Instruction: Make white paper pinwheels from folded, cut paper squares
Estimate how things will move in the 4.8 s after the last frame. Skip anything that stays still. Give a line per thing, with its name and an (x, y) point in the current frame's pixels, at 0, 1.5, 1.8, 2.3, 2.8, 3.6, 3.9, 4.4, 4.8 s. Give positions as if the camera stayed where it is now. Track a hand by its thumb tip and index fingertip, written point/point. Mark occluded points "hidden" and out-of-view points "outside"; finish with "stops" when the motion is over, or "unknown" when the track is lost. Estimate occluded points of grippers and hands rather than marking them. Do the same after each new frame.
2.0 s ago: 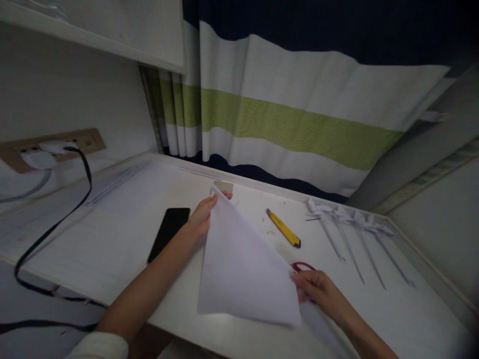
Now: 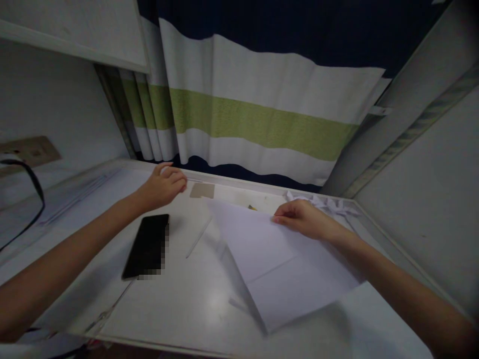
white paper sheet: (284, 264) hidden (235, 222) (242, 250) (250, 258) (253, 269) (254, 262) (258, 265) (254, 261)
right hand: (273, 221)/(277, 229) (296, 215)/(288, 217) (270, 250)/(262, 242) (268, 247)/(264, 245) (274, 246)/(267, 240) (274, 251)/(268, 247) (280, 247)/(272, 234) (251, 229)/(240, 223) (247, 234)/(246, 232)

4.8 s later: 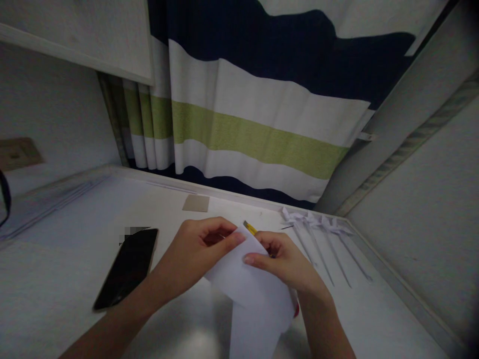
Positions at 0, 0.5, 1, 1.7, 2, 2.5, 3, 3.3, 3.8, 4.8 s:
white paper sheet: (254, 295) (258, 294) (242, 263) (254, 254) (252, 262) (257, 270) (258, 273) (257, 274) (261, 278) (255, 289)
left hand: (242, 238)/(245, 240) (237, 226)/(237, 228) (212, 201)/(208, 198) (251, 259)/(261, 251) (245, 258)/(255, 257) (235, 257)/(248, 258) (241, 266)/(253, 258) (240, 267)/(251, 259) (241, 269)/(251, 264) (215, 264)/(217, 254)
right hand: (246, 260)/(245, 257) (253, 255)/(248, 256) (262, 258)/(262, 248) (254, 259)/(254, 261) (258, 275)/(257, 266) (280, 296)/(266, 275) (287, 291)/(274, 278) (280, 298)/(268, 281) (281, 317)/(270, 279) (281, 251)/(282, 258)

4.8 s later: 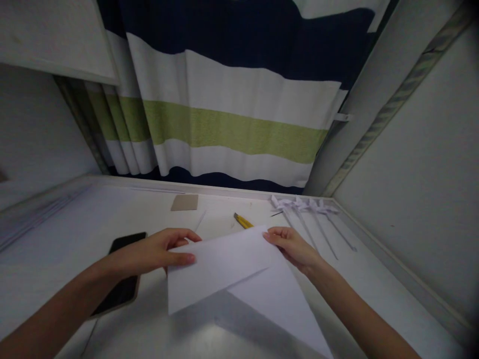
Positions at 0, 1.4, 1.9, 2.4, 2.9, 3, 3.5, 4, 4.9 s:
white paper sheet: (239, 274) (236, 271) (239, 273) (243, 278) (234, 299) (231, 305) (234, 301) (228, 304) (232, 295)
left hand: (197, 257)/(201, 248) (207, 208)/(213, 209) (200, 215)/(208, 210) (210, 225)/(214, 223) (219, 247)/(212, 229) (221, 257)/(210, 239) (223, 260)/(224, 258) (216, 266)/(223, 260) (217, 221)/(217, 224)
right hand: (264, 236)/(266, 242) (259, 281)/(254, 277) (268, 273)/(264, 264) (283, 274)/(286, 273) (297, 262)/(296, 232) (288, 267)/(276, 235) (236, 266)/(235, 274) (229, 266)/(229, 275) (226, 237)/(235, 248)

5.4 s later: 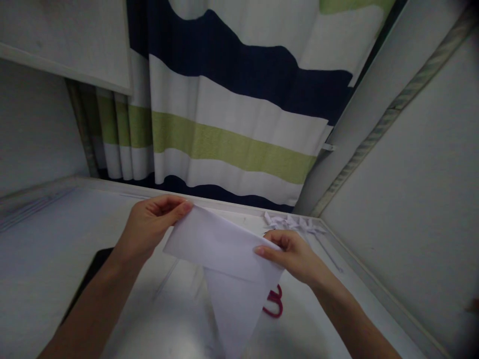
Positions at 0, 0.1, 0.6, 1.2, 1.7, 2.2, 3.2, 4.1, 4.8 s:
white paper sheet: (228, 261) (231, 250) (227, 253) (230, 260) (231, 269) (224, 280) (224, 278) (229, 277) (220, 293)
left hand: (190, 207)/(187, 205) (181, 200)/(179, 199) (218, 259)/(234, 242) (213, 260)/(225, 256) (216, 273)/(224, 267) (225, 285)/(233, 286) (233, 287)/(229, 284) (232, 275)/(232, 273) (231, 247)/(228, 263)
right hand: (257, 250)/(264, 255) (265, 239)/(272, 242) (244, 254)/(232, 253) (256, 284)/(247, 264) (256, 289)/(247, 276) (239, 300)/(236, 293) (240, 288)/(233, 284) (246, 264)/(244, 266) (244, 240)/(243, 246)

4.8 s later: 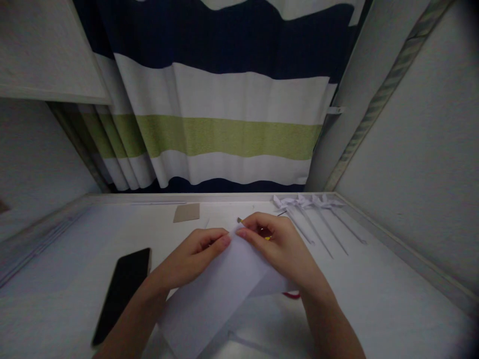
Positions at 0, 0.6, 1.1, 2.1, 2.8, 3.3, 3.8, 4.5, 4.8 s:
white paper sheet: (222, 289) (234, 289) (250, 266) (246, 309) (215, 290) (209, 263) (215, 243) (222, 223) (225, 224)
left hand: (230, 241)/(231, 256) (233, 242)/(223, 260) (219, 286)/(209, 312) (216, 295)/(202, 332) (168, 294)/(155, 325) (161, 281)/(177, 280) (161, 270)/(167, 217) (173, 193)/(173, 188) (176, 196)/(176, 191)
right hand: (241, 231)/(241, 238) (232, 231)/(233, 233) (254, 212)/(254, 215) (221, 289)/(222, 286) (273, 216)/(272, 222) (244, 245)/(236, 214) (237, 222)/(236, 200) (254, 215)/(252, 196) (255, 210)/(251, 211)

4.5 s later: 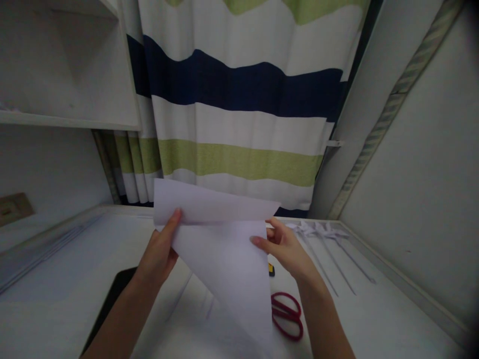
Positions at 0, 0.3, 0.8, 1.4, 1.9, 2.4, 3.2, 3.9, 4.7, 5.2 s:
white paper sheet: (225, 244) (227, 246) (233, 249) (235, 276) (234, 277) (217, 306) outside outside (224, 343) (228, 353)
left hand: (184, 213)/(184, 207) (186, 215)/(186, 210) (197, 228)/(199, 218) (187, 228)/(196, 223) (186, 229)/(194, 223) (185, 262)/(189, 263) outside outside/(241, 344) outside/(248, 335) outside/(249, 336)
right hand: (254, 239)/(253, 221) (255, 235)/(252, 235) (261, 232)/(258, 228) (265, 241)/(262, 233) (269, 240)/(261, 231) (255, 292)/(250, 288) (263, 335)/(249, 325) (266, 335)/(257, 325) (267, 336)/(264, 340) (273, 350)/(268, 349)

